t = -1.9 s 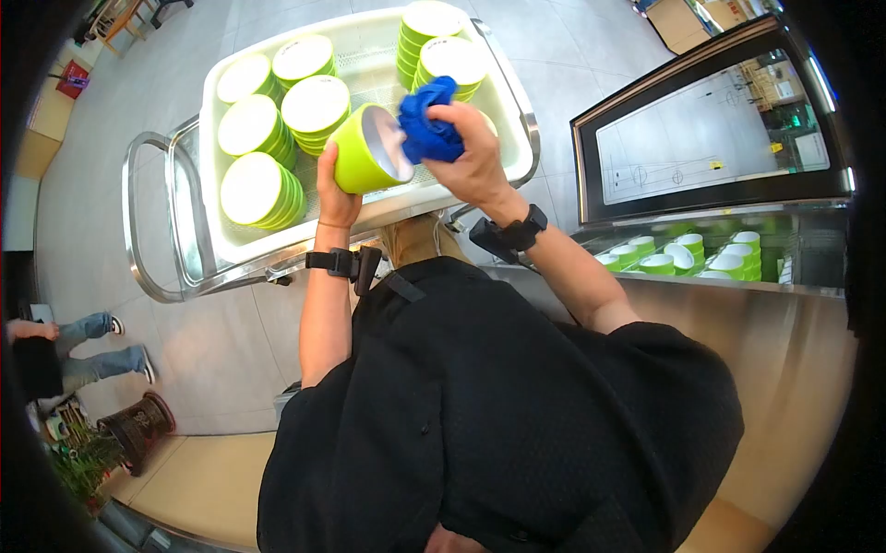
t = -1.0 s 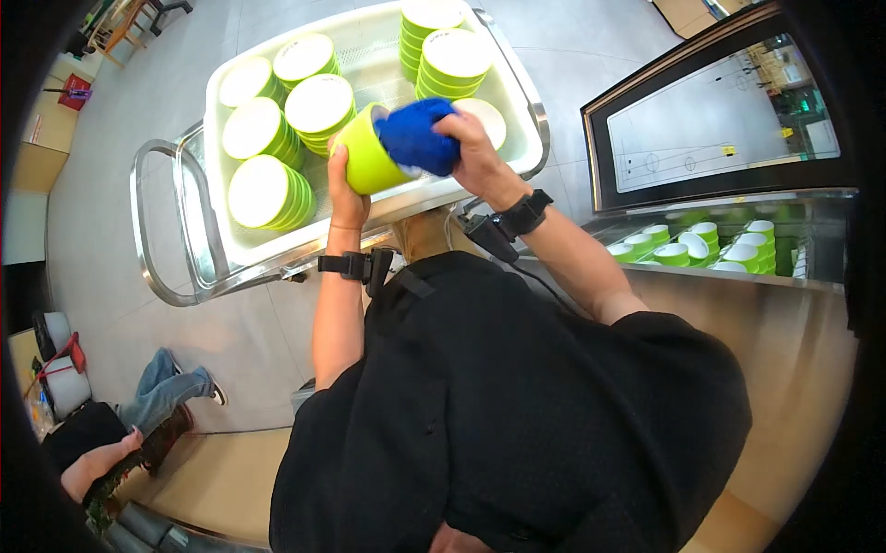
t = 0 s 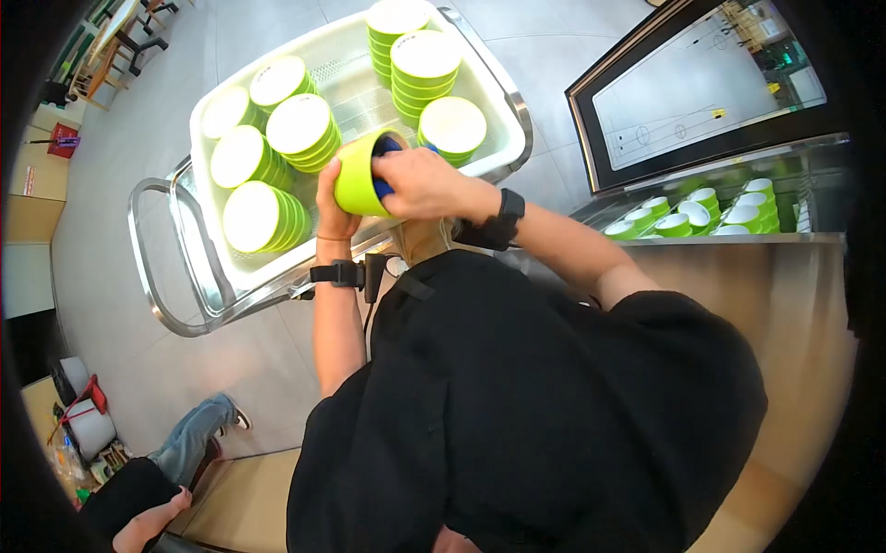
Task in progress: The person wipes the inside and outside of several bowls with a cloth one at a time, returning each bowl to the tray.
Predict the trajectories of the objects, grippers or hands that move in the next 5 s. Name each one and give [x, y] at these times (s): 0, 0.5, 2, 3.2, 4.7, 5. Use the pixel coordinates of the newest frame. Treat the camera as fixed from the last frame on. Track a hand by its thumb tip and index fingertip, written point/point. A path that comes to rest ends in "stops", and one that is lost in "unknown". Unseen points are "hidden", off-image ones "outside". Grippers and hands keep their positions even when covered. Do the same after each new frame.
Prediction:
blue cloth: [385, 163] [405, 182] [395, 188] [373, 165] stops
left hand: [329, 158]/[360, 145] [332, 166]/[357, 140] [327, 170]/[347, 140] [359, 163]/[352, 141] stops
right hand: [391, 192]/[374, 179] [393, 168]/[371, 156] [386, 167]/[368, 159] [362, 155]/[360, 128] [366, 168]/[350, 128] [374, 160]/[356, 128]

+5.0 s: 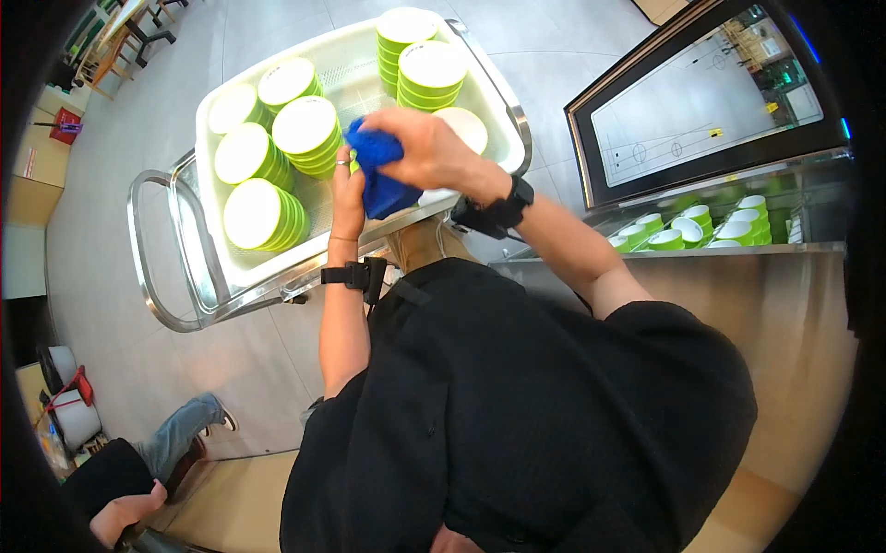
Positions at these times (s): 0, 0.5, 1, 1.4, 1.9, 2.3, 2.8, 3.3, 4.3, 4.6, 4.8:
green bowl with white interior: hidden hidden [406, 202] [394, 200] [389, 187] [379, 179] [366, 169] [358, 167] [370, 173] [353, 134] [341, 164]
blue cloth: [379, 169] [370, 182] [378, 156] [379, 156] [392, 130] [380, 188] [402, 129] [382, 152] [387, 108] [354, 182] [401, 211]
left hand: [359, 166]/[357, 141] [365, 167]/[368, 149] [361, 164]/[367, 145] [360, 175]/[362, 151] [369, 178]/[372, 144] [360, 174]/[360, 147] [311, 171]/[337, 144] [313, 168]/[335, 141] [338, 168]/[348, 142] [315, 170]/[330, 146] [290, 179]/[318, 144]
right hand: [380, 164]/[366, 131] [378, 171]/[357, 138] [380, 171]/[368, 120] [388, 152]/[383, 126] [388, 142]/[382, 119] [378, 169]/[359, 141] [397, 124]/[391, 133] [384, 158]/[371, 135] [394, 115]/[384, 91] [377, 197]/[351, 171] [420, 211]/[391, 191]

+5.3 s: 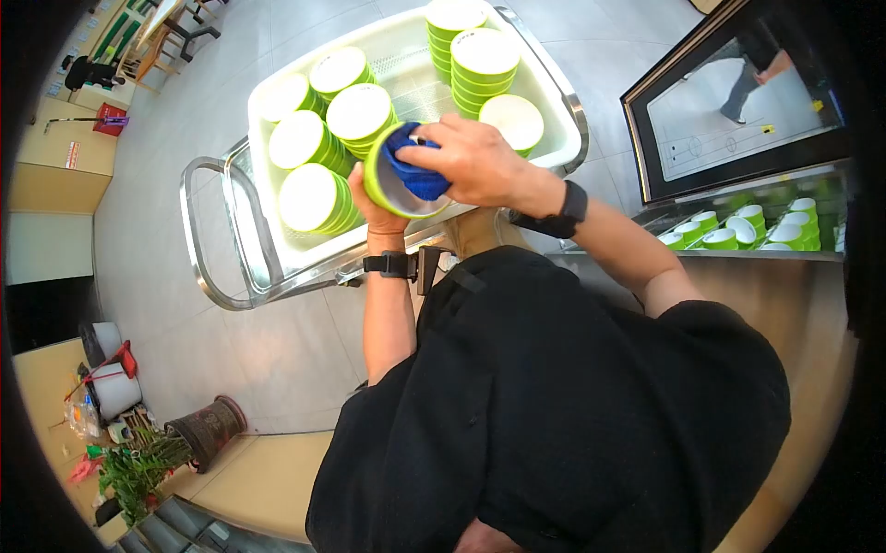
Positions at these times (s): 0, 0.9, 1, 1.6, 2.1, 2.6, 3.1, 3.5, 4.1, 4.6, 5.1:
green bowl with white interior: [403, 173] [383, 144] [368, 147] [413, 169] [411, 165] [410, 171] [392, 154] [393, 160] [397, 148] [380, 149] [381, 143]
blue cloth: [417, 162] [439, 157] [458, 114] [418, 178] [441, 56] [423, 108] [409, 97] [399, 160] [402, 94] [435, 139] [414, 197]
left hand: [351, 164]/[387, 135] [340, 152]/[380, 126] [335, 156]/[378, 125] [367, 151]/[402, 136] [355, 154]/[394, 131] [351, 163]/[390, 140] [337, 164]/[368, 132] [347, 164]/[381, 135] [347, 152]/[384, 127] [351, 159]/[384, 127] [337, 168]/[367, 127]
right hand: [442, 175]/[411, 152] [447, 158]/[430, 123] [462, 123]/[458, 87] [434, 200]/[410, 166] [441, 93]/[435, 48] [425, 120]/[422, 102] [425, 137]/[413, 100] [428, 182]/[414, 169] [415, 120]/[393, 93] [466, 160]/[448, 147] [445, 196]/[429, 190]

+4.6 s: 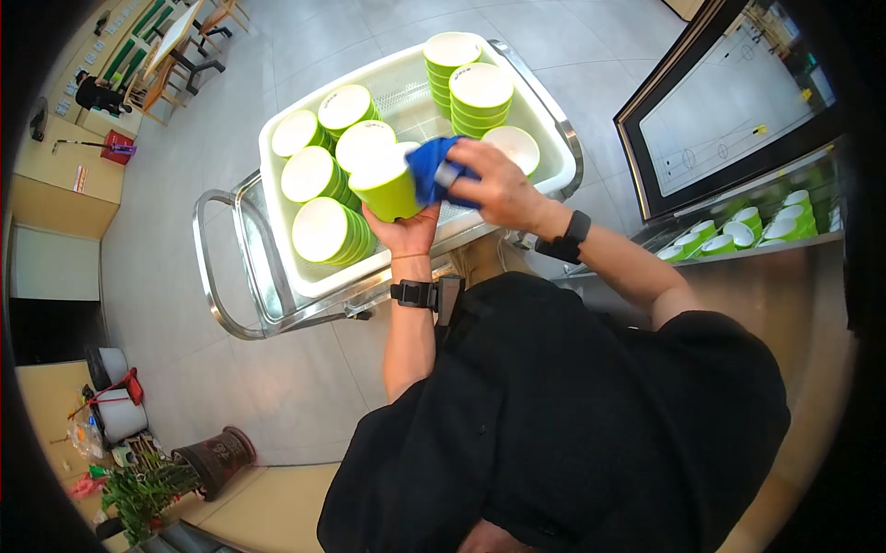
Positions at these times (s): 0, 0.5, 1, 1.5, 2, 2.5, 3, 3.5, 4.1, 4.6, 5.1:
green bowl with white interior: [389, 182] [392, 180] [453, 226] [436, 230] [365, 199] [390, 198] [391, 218] [399, 221] stops
blue cloth: [440, 171] [424, 224] [425, 144] [397, 142] [447, 190] [445, 210] stops
green bowl with white interior: [512, 149] [512, 149] [512, 149] [512, 149] [512, 149] [512, 149] [512, 149] [512, 149] [501, 159] [484, 151] [375, 202]
left hand: [362, 193]/[391, 162] [349, 201]/[375, 162] [415, 189]/[433, 172] [399, 210]/[404, 179] [321, 216]/[344, 180] [355, 197]/[359, 181] [361, 206]/[364, 223] [384, 207]/[377, 225] [386, 209]/[380, 226] [375, 202]/[377, 215] [329, 201]/[367, 173]
right hand: [468, 190]/[452, 179] [451, 224]/[436, 219] [451, 168]/[424, 148] [418, 151]/[401, 144] [447, 181]/[433, 161] [423, 176]/[419, 175] [414, 188]/[424, 194] [430, 146]/[426, 140] [531, 136]/[533, 133] [519, 117]/[524, 115] [421, 168]/[422, 167]

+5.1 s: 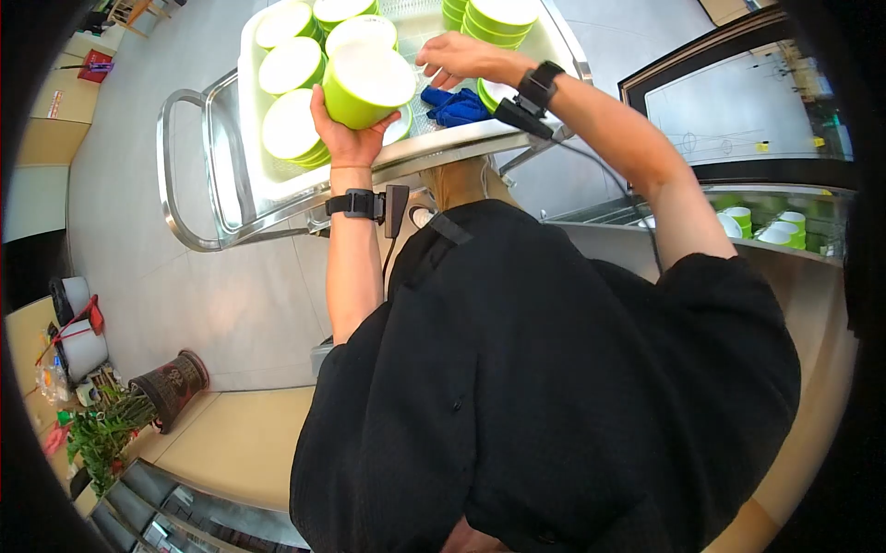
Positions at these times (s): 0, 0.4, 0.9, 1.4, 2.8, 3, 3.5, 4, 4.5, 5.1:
blue cloth: [455, 106] [464, 103] [446, 44] [464, 94] [515, 88] [485, 118] [578, 73] [478, 66] [448, 90] [442, 79]
green bowl with white interior: [368, 84] [356, 88] [388, 82] [391, 92] [433, 107] [432, 113] [452, 108] [457, 123] [450, 137] [453, 139]
left hand: [310, 89]/[359, 65] [305, 99]/[342, 67] [345, 78]/[378, 59] [371, 65]/[411, 63] [392, 81]/[422, 75] [406, 92]/[430, 79] [440, 120]/[437, 71] [458, 145]/[457, 100] [442, 122]/[433, 89] [449, 122]/[435, 83]
right hand: [421, 70]/[420, 71] [471, 124]/[451, 115] [464, 33]/[447, 9] [439, 103]/[447, 65] [466, 108]/[457, 83] [449, 131]/[438, 103] [530, 32]/outside [438, 76]/[437, 64] [429, 111]/[417, 79] [428, 102]/[418, 68]

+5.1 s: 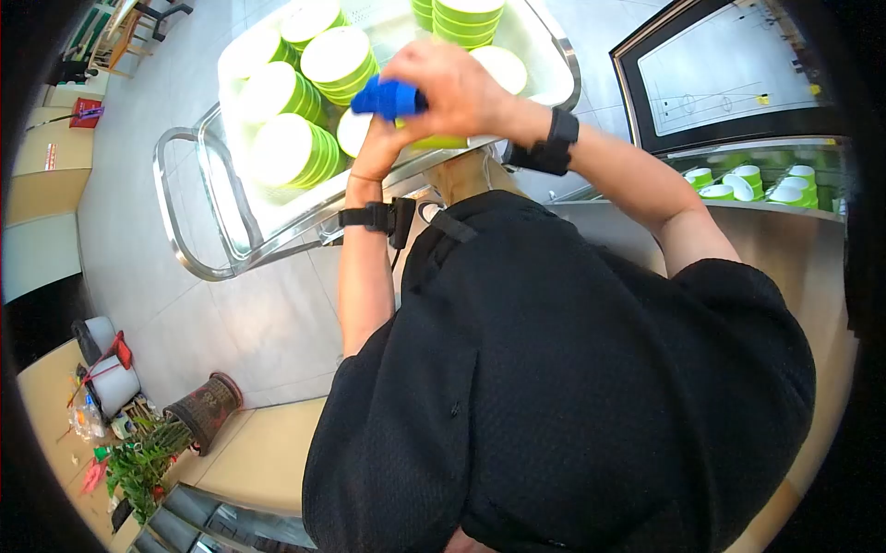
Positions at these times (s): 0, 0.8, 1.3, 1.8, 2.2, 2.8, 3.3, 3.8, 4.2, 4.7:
blue cloth: [388, 98] [449, 67] [413, 53] [448, 72] [415, 40] [402, 58] [389, 91] [409, 74] [422, 65] [397, 64]
green bowl with white interior: [438, 140] [428, 115] [426, 115] [424, 115] [427, 107] [424, 120] [429, 143] [424, 131] [426, 119] [420, 125]
left hand: [431, 124]/[413, 84] [431, 129]/[418, 82] [427, 124]/[416, 82] [428, 130]/[415, 80] [422, 121]/[411, 73] [422, 131]/[418, 92] [428, 132]/[416, 87] [429, 131]/[422, 82] [427, 144]/[421, 87] [410, 120]/[411, 86]
right hand: [404, 108]/[387, 76] [436, 62]/[430, 62] [413, 67]/[408, 58] [440, 56]/[430, 66] [421, 45]/[420, 37] [409, 75]/[406, 54] [405, 118]/[396, 85] [419, 88]/[420, 57] [432, 74]/[429, 59] [407, 87]/[403, 57]

